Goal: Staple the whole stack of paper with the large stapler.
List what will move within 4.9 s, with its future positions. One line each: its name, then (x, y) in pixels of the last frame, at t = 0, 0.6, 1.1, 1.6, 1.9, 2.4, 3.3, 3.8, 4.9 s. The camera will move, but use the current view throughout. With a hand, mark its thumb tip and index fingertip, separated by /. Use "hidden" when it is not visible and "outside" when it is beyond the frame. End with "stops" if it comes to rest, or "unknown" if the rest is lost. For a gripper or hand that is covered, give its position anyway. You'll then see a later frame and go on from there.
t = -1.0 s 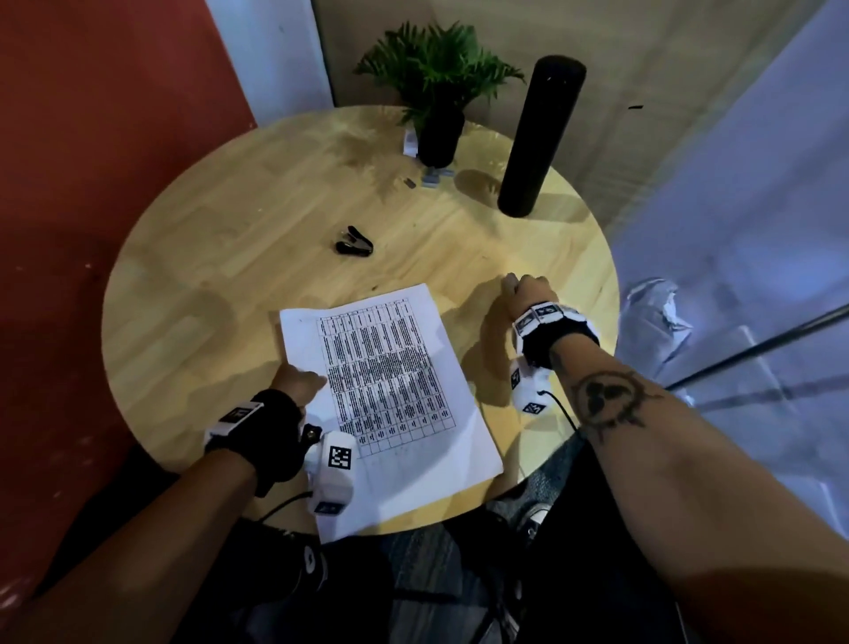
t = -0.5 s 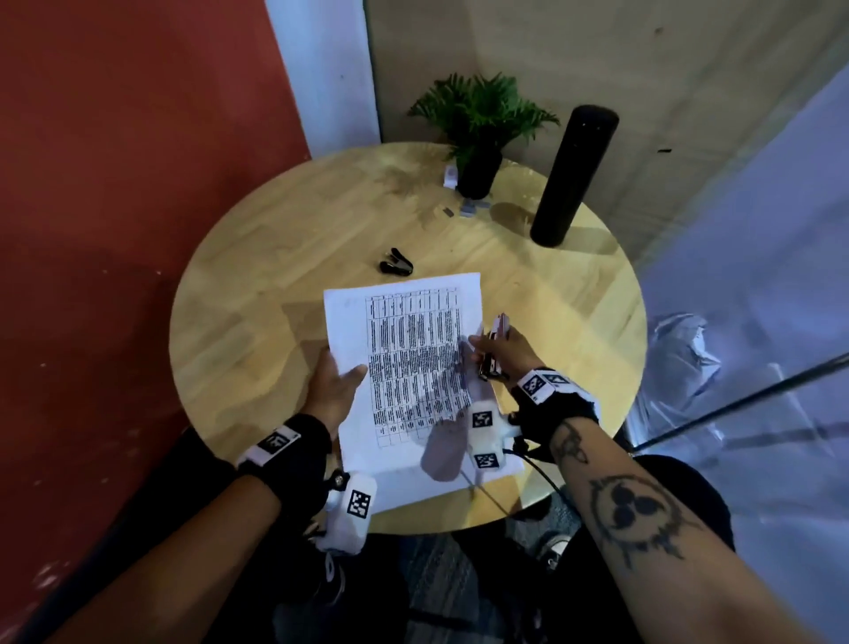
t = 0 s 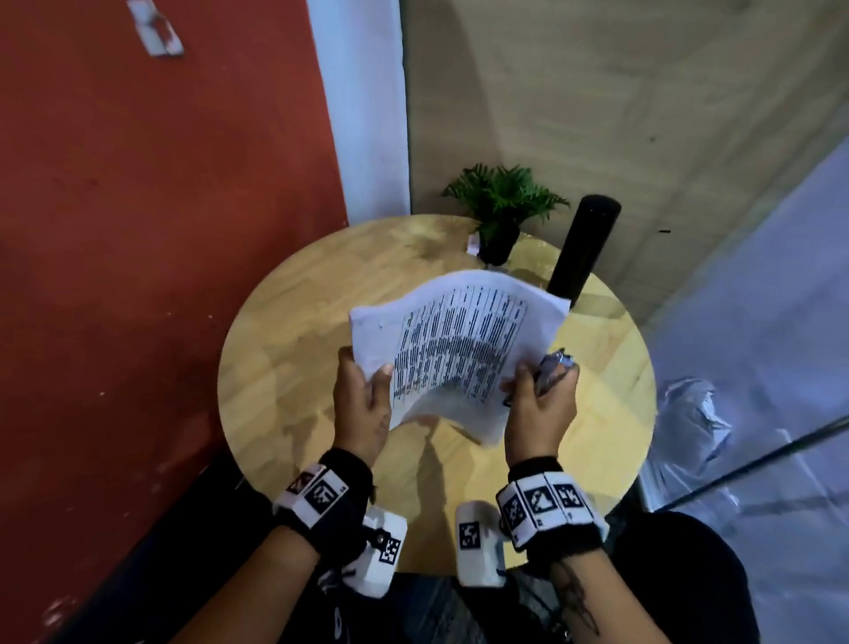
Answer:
stack of printed paper: (454, 353) (448, 375) (424, 383) (491, 358) (468, 361) (468, 360) (460, 350) (469, 335) (444, 390)
large metal stapler: (548, 373) (542, 388) (392, 327) (372, 302) (328, 316) (329, 315) (333, 315) (349, 295) (545, 398)
left hand: (387, 361)/(362, 348) (346, 344)/(348, 340) (346, 354)/(345, 344) (348, 351)/(341, 337) (339, 355)/(347, 346) (336, 357)/(349, 345) (355, 354)/(371, 349) (374, 349)/(387, 347) (375, 351)/(365, 337)
right hand: (524, 366)/(540, 377) (524, 377)/(533, 372) (394, 337)/(396, 326) (422, 250)/(405, 269) (351, 278)/(366, 285) (312, 296)/(350, 287) (323, 295)/(354, 316) (339, 283)/(364, 309) (510, 385)/(520, 377)

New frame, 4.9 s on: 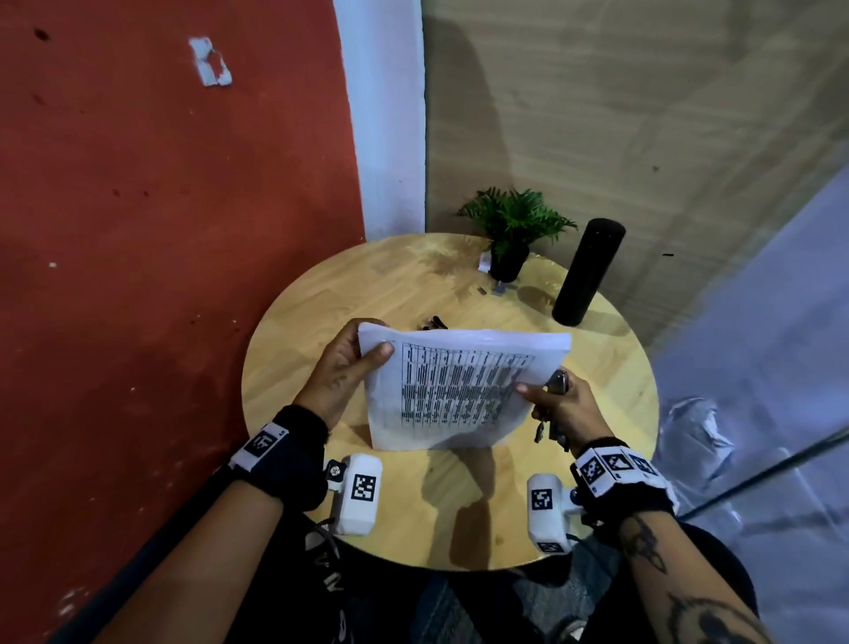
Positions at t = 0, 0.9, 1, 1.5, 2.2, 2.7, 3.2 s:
stack of printed paper: (458, 392) (468, 462) (462, 446) (454, 425) stops
large metal stapler: (553, 398) (547, 481) (536, 440) (498, 421) (451, 399) (453, 417) (453, 417)
left hand: (398, 350)/(390, 338) (413, 433)/(407, 436) (401, 434)/(401, 426) (416, 451)/(413, 403) (417, 480)/(424, 428) (420, 489)/(416, 461) (380, 479)/(369, 470)
right hand: (520, 389)/(530, 381) (526, 454)/(534, 453) (518, 436)/(528, 434) (512, 448)/(517, 447) (436, 407)/(462, 390) (506, 502)/(519, 489) (516, 498)/(531, 492)

